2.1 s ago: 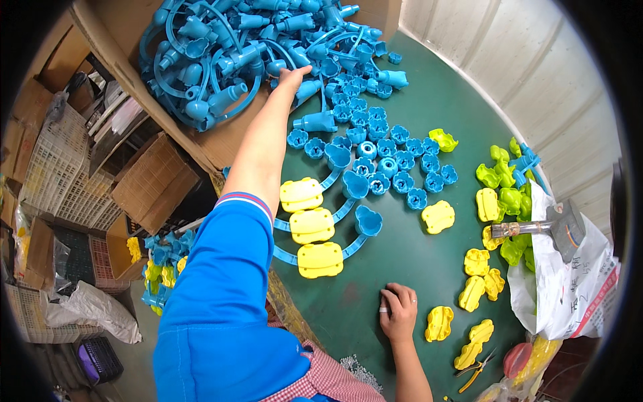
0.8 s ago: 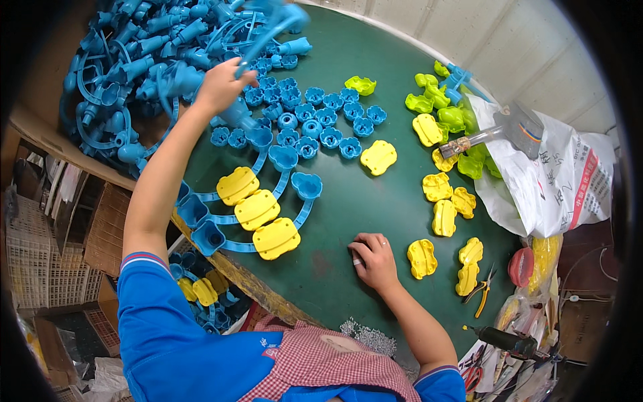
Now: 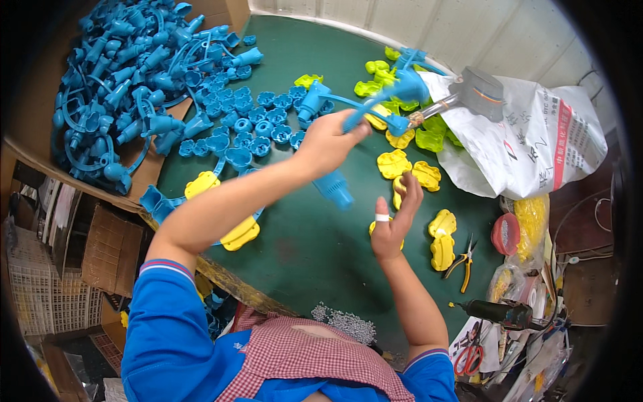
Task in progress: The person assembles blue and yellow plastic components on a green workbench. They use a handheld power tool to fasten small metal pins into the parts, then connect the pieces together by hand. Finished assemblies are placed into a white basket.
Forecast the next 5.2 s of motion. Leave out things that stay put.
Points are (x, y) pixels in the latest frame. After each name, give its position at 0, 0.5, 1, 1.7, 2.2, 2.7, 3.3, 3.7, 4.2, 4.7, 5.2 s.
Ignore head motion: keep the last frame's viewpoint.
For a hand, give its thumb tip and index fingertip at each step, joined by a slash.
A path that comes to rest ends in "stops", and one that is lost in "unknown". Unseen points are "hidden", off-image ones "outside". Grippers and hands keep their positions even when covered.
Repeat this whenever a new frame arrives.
blue curved plastic arm with cups: (364, 109) (331, 117) (394, 33) (377, 120) (371, 212) (464, 222) (388, 215) (332, 231) (296, 240) (303, 254) (295, 245)
blue curved plastic arm with cups: (360, 107) (356, 144) (333, 182) stops
yellow plastic car base: (382, 233) (382, 233) (382, 233) (382, 233) (382, 233) (390, 235) (348, 244) (336, 248) (304, 246) (306, 257) (312, 239)
lime green plastic car shell: hidden hidden hidden (354, 174) (354, 174) (354, 174) (354, 174) (354, 174) (351, 175) (347, 233) (332, 251)
left hand: (361, 127)/(362, 125) (346, 129)/(354, 129) (338, 203)/(335, 196) (341, 201)/(338, 195) (360, 235)/(354, 239) (383, 233)/(377, 230) (352, 246)/(344, 221) (328, 249)/(327, 217) (294, 240)/(302, 232) (285, 249)/(295, 240) (294, 239)/(313, 231)
right hand: (373, 202)/(388, 178) (352, 220)/(384, 176) (404, 69)/(422, 52) (410, 146)/(434, 122) (386, 288)/(416, 254) (435, 265)/(433, 262) (366, 263)/(373, 267) (343, 277)/(342, 282) (353, 185)/(351, 171) (356, 248)/(353, 223) (330, 271)/(344, 239)

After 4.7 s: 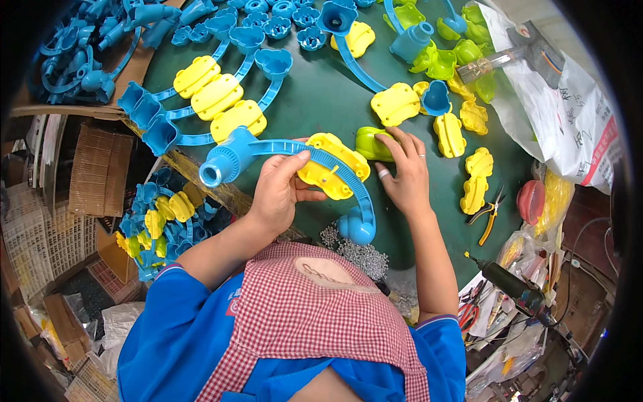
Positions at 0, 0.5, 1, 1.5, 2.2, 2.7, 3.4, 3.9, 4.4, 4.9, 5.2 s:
blue curved plastic arm with cups: (327, 161) (319, 147) (293, 139) (236, 126) stops
blue curved plastic arm with cups: (369, 81) (369, 81) (369, 81) (367, 77) (485, 54) (458, 125) (371, 127) (352, 138) (327, 164) (339, 153) (331, 139)
yellow plastic car base: (334, 166) (352, 140) (324, 141) (247, 120) stops
yellow plastic car base: (395, 104) (395, 104) (395, 104) (395, 104) (428, 136) (358, 150) (377, 150) (367, 154) (338, 173) (350, 160) (361, 143)
lime green plastic car shell: (375, 144) (361, 163) (343, 162) hidden hidden hidden hidden hidden hidden hidden hidden
lime green plastic car shell: (425, 58) (425, 58) (425, 58) (425, 58) (425, 58) (425, 58) (425, 58) (425, 58) (402, 102) (402, 149) (371, 160)
left hand: (303, 151)/(316, 142) (318, 139)/(342, 133) (306, 160)/(318, 141) (233, 130)/(218, 126) (430, 131)/(428, 115) (346, 155)/(348, 148) (373, 147)/(371, 124) (361, 150)/(364, 130) (319, 155)/(331, 147) (330, 147)/(334, 137) (338, 135)/(354, 132)
right hand: (384, 164)/(388, 133) (357, 187)/(384, 150) (338, 195)/(357, 150) (366, 90)/(366, 69) (481, 87)/(473, 76) (443, 174)/(431, 173) (383, 193)/(379, 196) (382, 192)/(367, 198) (403, 101)/(408, 101) (383, 177)/(414, 145) (362, 189)/(395, 144)

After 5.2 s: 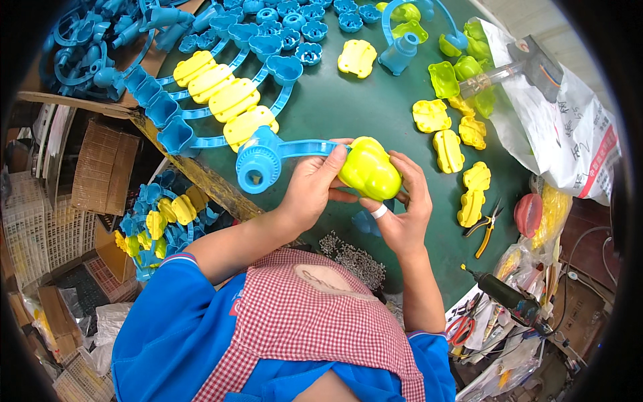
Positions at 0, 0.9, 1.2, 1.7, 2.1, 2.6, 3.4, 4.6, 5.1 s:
blue curved plastic arm with cups: (334, 149) (288, 191) (271, 164) (263, 160) stops
blue curved plastic arm with cups: (387, 16) (387, 16) (392, 18) (400, 111) (507, 174) (473, 144) (392, 148) (365, 171) (379, 169)
yellow plastic car base: (362, 153) (305, 195) (282, 156) (270, 153) stops
yellow plastic car base: (431, 116) (431, 116) (431, 116) (431, 116) (431, 116) (429, 169) (401, 168) (382, 183) (402, 179)
lime green plastic car shell: (371, 170) (313, 216) hidden hidden hidden hidden hidden hidden hidden
lime green plastic car shell: (411, 31) (411, 31) (411, 31) (411, 31) (411, 31) (411, 31) (411, 31) (443, 200) (434, 207)
left hand: (340, 145)/(355, 143) (269, 186)/(279, 170) (251, 170)/(242, 161) (382, 140)/(392, 128) (426, 102)/(423, 89) (420, 179)/(414, 163) (379, 146)/(388, 127) (368, 167)/(375, 160) (399, 187)/(400, 169)
right hand: (361, 198)/(394, 156) (333, 212)/(318, 194) (398, 49)/(421, 29) (394, 210)/(428, 183) (482, 216)/(474, 215) (423, 181)/(433, 191) (389, 204)/(376, 208) (408, 214)/(442, 191) (394, 224)/(432, 193)

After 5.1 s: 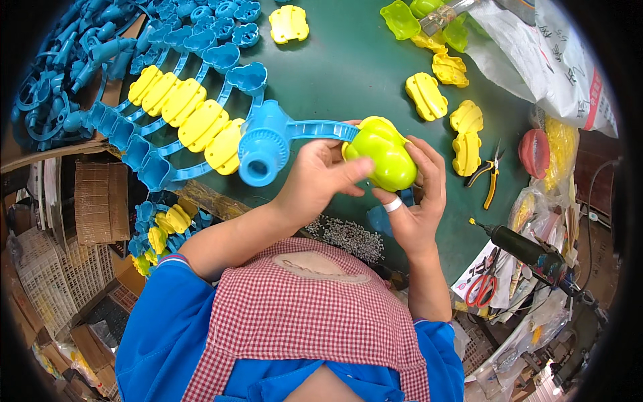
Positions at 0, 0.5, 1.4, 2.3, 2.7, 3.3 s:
blue curved plastic arm with cups: (344, 132) (355, 138) (365, 173) stops
yellow plastic car base: (372, 136) (385, 153) (372, 175) (372, 175) (372, 175) (382, 181)
lime green plastic car shell: (384, 159) (399, 183) hidden hidden hidden hidden
dark electric screwdriver: (527, 254) (527, 254) (465, 282) (461, 277) (481, 250) (482, 220)
left hand: (361, 145)/(365, 125) (378, 163)/(385, 148) (343, 195)/(335, 179) (367, 233)/(367, 226) (356, 247)/(358, 239) (380, 185)/(384, 174)
right hand: (372, 189)/(407, 144) (376, 203)/(416, 173) (445, 283)/(482, 230) (438, 296)/(483, 210) (462, 269)/(512, 195) (462, 242)/(501, 165)

